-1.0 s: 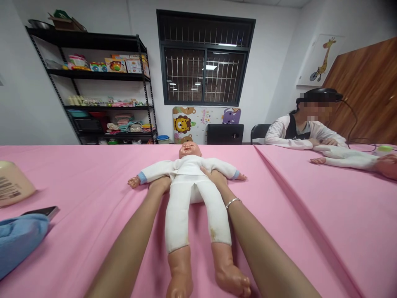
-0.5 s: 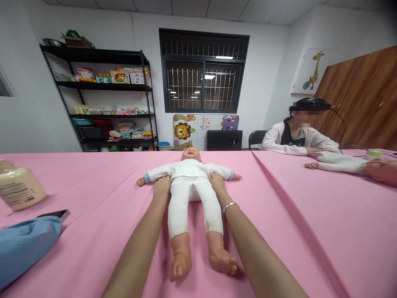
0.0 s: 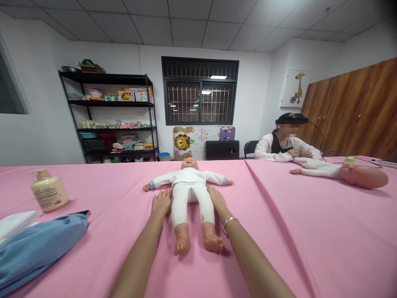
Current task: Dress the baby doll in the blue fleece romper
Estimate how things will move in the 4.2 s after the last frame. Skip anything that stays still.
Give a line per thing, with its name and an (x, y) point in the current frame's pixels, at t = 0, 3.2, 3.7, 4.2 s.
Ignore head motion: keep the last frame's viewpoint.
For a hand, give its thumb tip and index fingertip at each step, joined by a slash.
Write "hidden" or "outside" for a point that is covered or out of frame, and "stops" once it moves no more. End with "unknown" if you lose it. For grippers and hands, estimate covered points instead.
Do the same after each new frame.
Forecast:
baby doll in white top with blue cuffs: (189, 181) (189, 181) (182, 185) (190, 189)
left hand: (174, 197)/(171, 190) (98, 204)/(97, 207) (181, 207)/(175, 193) (175, 229)/(172, 210)
right hand: (206, 193)/(205, 193) (296, 212)/(299, 206) (194, 208)/(200, 201) (220, 220)/(227, 204)

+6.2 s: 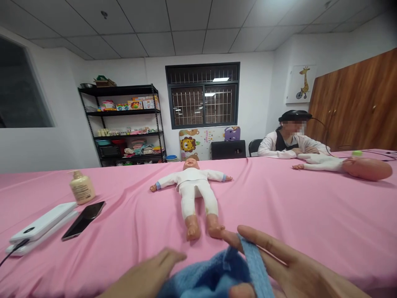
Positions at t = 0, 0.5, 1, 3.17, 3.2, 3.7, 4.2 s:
blue fleece romper: (210, 278) (241, 284) (242, 268) (196, 228) (197, 229) (202, 234) (199, 231)

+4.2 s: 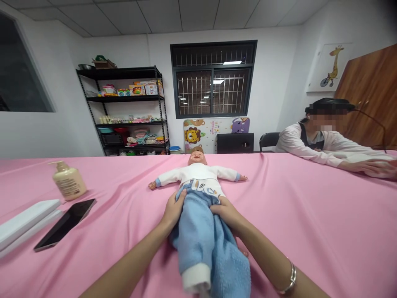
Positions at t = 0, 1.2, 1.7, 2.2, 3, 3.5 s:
blue fleece romper: (203, 236) (205, 232) (207, 231) (211, 211) (215, 238) (216, 250)
left hand: (187, 189)/(189, 190) (191, 190)/(190, 189) (200, 202)/(196, 211) (186, 199)/(189, 201) (198, 216)/(204, 226) (211, 233)/(231, 237)
right hand: (210, 210)/(202, 202) (210, 211)/(199, 196) (205, 200)/(211, 208) (234, 176)/(230, 178) unknown

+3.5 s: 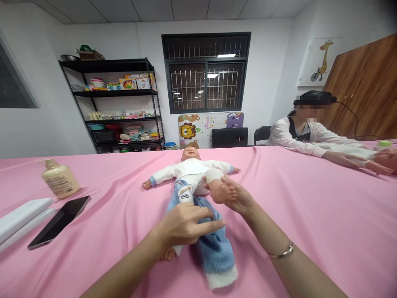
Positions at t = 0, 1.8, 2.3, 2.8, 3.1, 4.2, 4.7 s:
baby doll in white top with blue cuffs: hidden (195, 174) (196, 176) (196, 176) (196, 176) (197, 181) (199, 185)
blue fleece romper: (210, 236) (199, 217) (205, 219) (197, 205) (197, 206) (200, 206) (206, 220)
left hand: (205, 221)/(223, 224) (194, 183)/(195, 182) (202, 189)/(201, 191) (190, 181)/(184, 175) (184, 188)/(184, 186) unknown

